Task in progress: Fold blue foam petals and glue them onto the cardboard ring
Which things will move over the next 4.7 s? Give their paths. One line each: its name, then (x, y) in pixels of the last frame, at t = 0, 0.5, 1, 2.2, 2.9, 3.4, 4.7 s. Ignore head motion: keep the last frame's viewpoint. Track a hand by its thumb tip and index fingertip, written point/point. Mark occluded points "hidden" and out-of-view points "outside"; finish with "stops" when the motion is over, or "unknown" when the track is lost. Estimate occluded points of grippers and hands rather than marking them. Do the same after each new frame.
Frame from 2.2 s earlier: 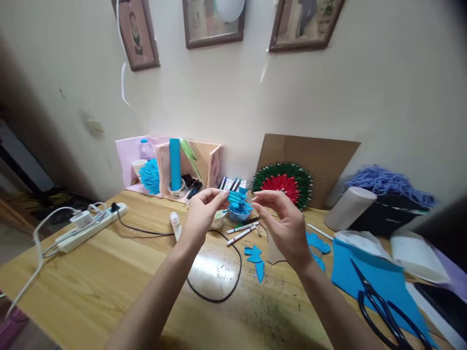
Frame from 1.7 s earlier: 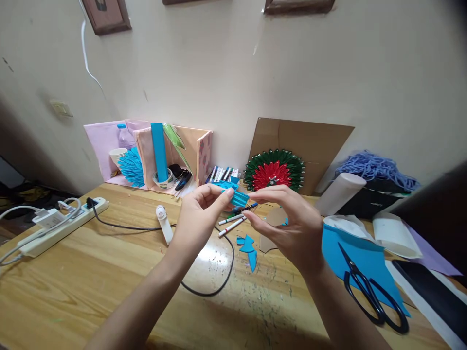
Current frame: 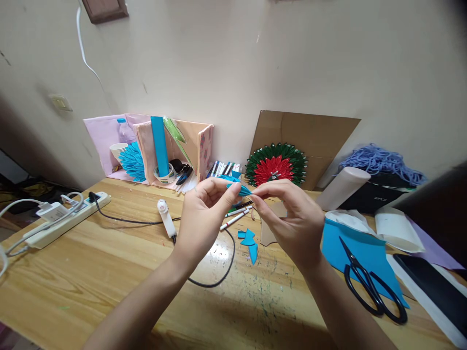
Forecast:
folded blue foam petal: (242, 191) (243, 190) (243, 191) (237, 193) (238, 192) (242, 194) (246, 216)
left hand: (242, 185)/(240, 191) (239, 184)/(238, 191) (242, 186)/(240, 193) (234, 182)/(233, 194) (232, 193)/(240, 186) (238, 190)/(236, 194) (244, 215)/(246, 214)
right hand: (256, 199)/(255, 197) (258, 197)/(256, 194) (257, 198)/(254, 196) (254, 202)/(251, 201) (248, 196)/(248, 201) (251, 196)/(253, 204) (358, 162)/(377, 170)

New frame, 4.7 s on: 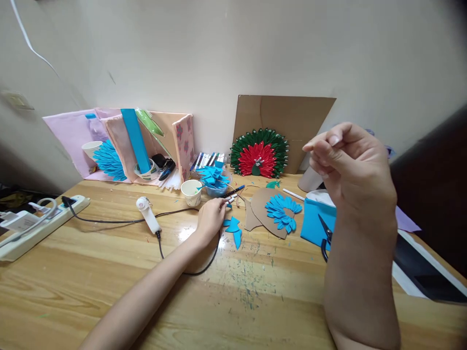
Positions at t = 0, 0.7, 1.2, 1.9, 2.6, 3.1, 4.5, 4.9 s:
blue foam petal piece: (233, 226) (251, 226) (262, 248) (261, 247) (260, 247) (259, 245) (262, 241) (263, 243)
left hand: (226, 205)/(229, 203) (252, 218)/(250, 219) (263, 244)/(263, 242) (263, 244)/(265, 250) (261, 243)/(261, 250) (261, 243)/(261, 248) (261, 241)/(262, 240) (264, 242)/(263, 242)
right hand: (313, 141)/(333, 148) (262, 205)/(259, 206) (268, 245)/(266, 244) (269, 246)/(265, 246) (268, 252)/(260, 250) (267, 250)/(260, 245) (268, 245)/(265, 241) (270, 243)/(265, 242)

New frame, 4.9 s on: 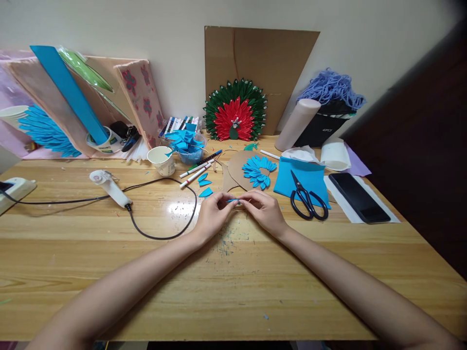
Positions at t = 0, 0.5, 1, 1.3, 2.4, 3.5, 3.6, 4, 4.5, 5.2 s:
left hand: (237, 200)/(236, 201) (233, 200)/(237, 201) (237, 204)/(240, 208) stops
right hand: (242, 200)/(238, 200) (242, 201)/(241, 202) (242, 204)/(240, 204) (242, 205)/(240, 206) (240, 204)/(240, 203) (244, 206)/(239, 204) (244, 205)/(240, 204) (242, 204)/(242, 203) (242, 204)/(245, 202) (243, 200)/(248, 198)

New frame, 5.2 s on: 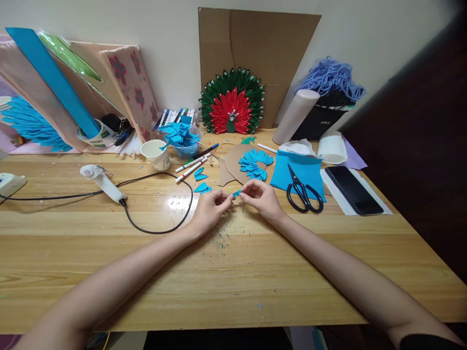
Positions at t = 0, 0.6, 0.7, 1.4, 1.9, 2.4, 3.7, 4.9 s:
right hand: (239, 194)/(243, 192) (240, 198)/(234, 194) (240, 199)/(234, 198) (239, 198)/(239, 198) (239, 200)/(237, 202) (238, 202)/(236, 203) (237, 200)/(236, 200) (243, 203)/(241, 207)

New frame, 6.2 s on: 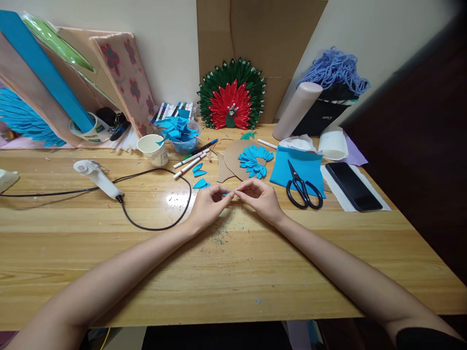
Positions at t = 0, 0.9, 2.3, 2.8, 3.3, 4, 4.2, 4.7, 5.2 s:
blue foam petal piece: (228, 194) (232, 190) (231, 193) (232, 194) (235, 194) (233, 191) (231, 189) (88, 204) (58, 209)
left hand: (234, 194)/(234, 196) (230, 193)/(232, 195) (236, 194)/(234, 197) (236, 196)/(233, 198) (232, 190)/(232, 198) (231, 188)/(231, 198) (228, 186)/(228, 197) (76, 209)/(86, 213) (47, 214)/(61, 212)
right hand: (236, 194)/(239, 192) (236, 194)/(237, 187) (236, 192)/(237, 190) (236, 190)/(238, 190) (237, 189)/(237, 189) (236, 192)/(236, 187) (238, 190)/(237, 185) (196, 202)/(195, 201) (103, 195)/(107, 193)

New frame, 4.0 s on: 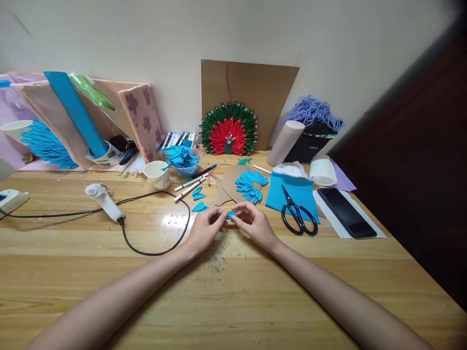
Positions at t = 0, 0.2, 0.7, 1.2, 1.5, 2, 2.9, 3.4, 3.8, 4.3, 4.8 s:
blue foam petal piece: (231, 215) (229, 213) (96, 226) (63, 229) (76, 229) (81, 231) (82, 231) (79, 229) (78, 229) (78, 231) (41, 224)
white hot glue gun: (104, 200) (104, 200) (104, 200) (108, 202) (112, 220) (108, 226) (108, 226) (106, 228) (106, 229) (107, 227) (113, 195)
left hand: (228, 213)/(228, 222) (225, 210)/(226, 221) (85, 231)/(92, 235) (53, 234)/(65, 233) (67, 233)/(78, 231) (72, 233)/(83, 231) (73, 233)/(84, 231) (69, 233)/(82, 230) (70, 232)/(81, 230) (70, 232)/(81, 230) (29, 225)/(48, 226)
right hand: (233, 217)/(233, 211) (234, 214)/(234, 209) (195, 226)/(194, 225) (106, 216)/(110, 214) (105, 232)/(111, 234) (104, 241)/(112, 244) (106, 239)/(116, 246) (103, 242)/(109, 246) (104, 243)/(113, 250) (106, 241)/(114, 247) (108, 209)/(114, 207)

